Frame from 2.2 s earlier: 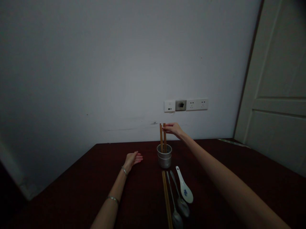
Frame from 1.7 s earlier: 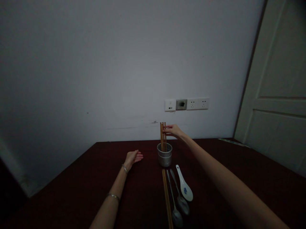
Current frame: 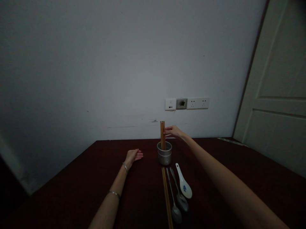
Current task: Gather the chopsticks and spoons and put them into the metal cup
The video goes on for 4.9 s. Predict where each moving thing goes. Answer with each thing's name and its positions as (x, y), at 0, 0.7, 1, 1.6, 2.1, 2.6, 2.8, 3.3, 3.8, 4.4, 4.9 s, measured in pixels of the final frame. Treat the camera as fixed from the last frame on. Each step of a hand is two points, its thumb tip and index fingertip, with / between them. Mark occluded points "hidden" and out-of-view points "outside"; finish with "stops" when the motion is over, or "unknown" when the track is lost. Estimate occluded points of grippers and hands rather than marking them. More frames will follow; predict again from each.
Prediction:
pair of light wooden chopsticks: (167, 195) (167, 195) (167, 195) (167, 195) (167, 195) (167, 195) (165, 202) (166, 203) (164, 203) (162, 190) (166, 163)
left hand: (139, 150)/(141, 152) (140, 150)/(141, 152) (141, 150)/(142, 153) (148, 158)/(144, 163) (165, 181)/(162, 186) (168, 182)/(165, 187) (169, 182)/(166, 184) (169, 182)/(166, 181) (169, 183)/(165, 180) (166, 165)/(164, 171) (168, 145)/(165, 149)
right hand: (164, 134)/(162, 132) (185, 151)/(183, 148) (187, 155)/(186, 151) (188, 155)/(186, 152) (188, 155)/(186, 152) (188, 155)/(186, 152) (188, 155)/(187, 152) (189, 155)/(187, 152) stops

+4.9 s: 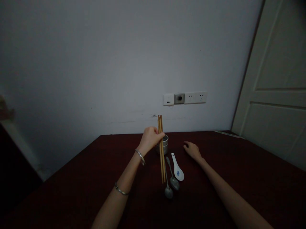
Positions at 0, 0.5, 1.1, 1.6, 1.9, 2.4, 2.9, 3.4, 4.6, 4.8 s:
pair of light wooden chopsticks: (162, 151) (160, 143) (162, 143) (163, 144) (162, 142) (161, 142) (162, 144) stops
left hand: (162, 134)/(160, 139) (160, 129)/(157, 134) (164, 128)/(161, 130) (163, 128)/(162, 127) (163, 128)/(162, 128) (164, 129)/(166, 128) (164, 132)/(166, 130) (165, 133)/(167, 132) stops
right hand: (186, 145)/(184, 142) (163, 140)/(159, 134) (160, 142)/(158, 141) (161, 144)/(157, 142) (161, 145)/(156, 141) (164, 122)/(162, 114) (163, 125)/(160, 118) (164, 126)/(161, 120) (164, 126)/(165, 124) (164, 126)/(165, 124)

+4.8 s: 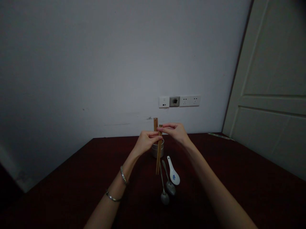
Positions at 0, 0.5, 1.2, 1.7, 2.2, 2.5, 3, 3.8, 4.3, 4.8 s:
pair of light wooden chopsticks: (159, 149) (156, 136) (159, 123) (160, 130) stops
left hand: (162, 137)/(164, 136) (152, 130)/(152, 128) (135, 140)/(135, 142) (134, 143)/(134, 145) stops
right hand: (160, 130)/(161, 127) (157, 116)/(158, 115) (160, 106)/(162, 105) (159, 117)/(161, 116) (157, 120)/(159, 120) (157, 121)/(159, 121) (157, 121)/(159, 122) (157, 123)/(158, 123) (156, 126)/(157, 125) (156, 127)/(158, 126)

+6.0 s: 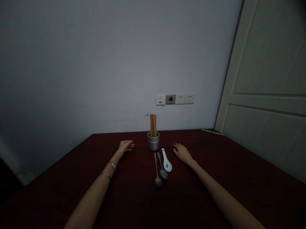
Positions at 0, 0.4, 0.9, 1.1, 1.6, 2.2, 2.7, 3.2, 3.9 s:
long metal spoon with small round bowl: (157, 171) (157, 171) (157, 171) (157, 171) (157, 171) (152, 144) (149, 117) (148, 119) (149, 126)
left hand: (133, 140)/(133, 142) (139, 150)/(139, 152) (154, 168)/(157, 167) (155, 168)/(157, 168) (155, 169)/(156, 170) (154, 148)/(158, 148) (150, 115)/(150, 117) (148, 116)/(149, 118) (149, 124)/(149, 126)

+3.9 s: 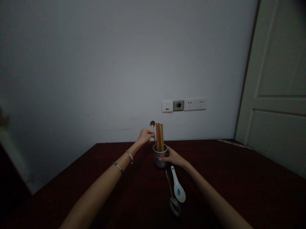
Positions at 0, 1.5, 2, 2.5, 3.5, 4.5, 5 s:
long metal spoon with small round bowl: (155, 137) (157, 142) stops
left hand: (155, 135)/(155, 137) (157, 144)/(156, 146) stops

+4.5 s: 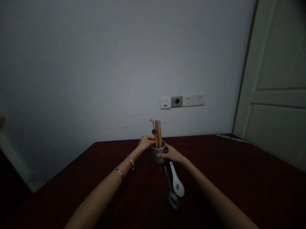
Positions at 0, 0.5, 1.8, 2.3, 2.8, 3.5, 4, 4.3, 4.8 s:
long metal spoon with small round bowl: (155, 140) (156, 140) (151, 145) stops
metal spoon with large oval bowl: (171, 190) (171, 190) (171, 190) (170, 188) (170, 187) (167, 175) (156, 140) stops
left hand: (156, 142)/(156, 142) (156, 142)/(156, 142) (150, 147)/(151, 148) (166, 185)/(169, 185) (168, 188)/(171, 188) (166, 177)/(166, 176) (156, 142)/(158, 141) (157, 138)/(158, 137) (156, 137)/(157, 137)
right hand: (160, 157)/(158, 144) (160, 157)/(158, 144) (177, 149)/(177, 143) (188, 165)/(184, 159) (189, 164)/(184, 159) (189, 164)/(185, 159) (189, 164)/(185, 160) (189, 164)/(185, 159) (168, 149)/(166, 144)

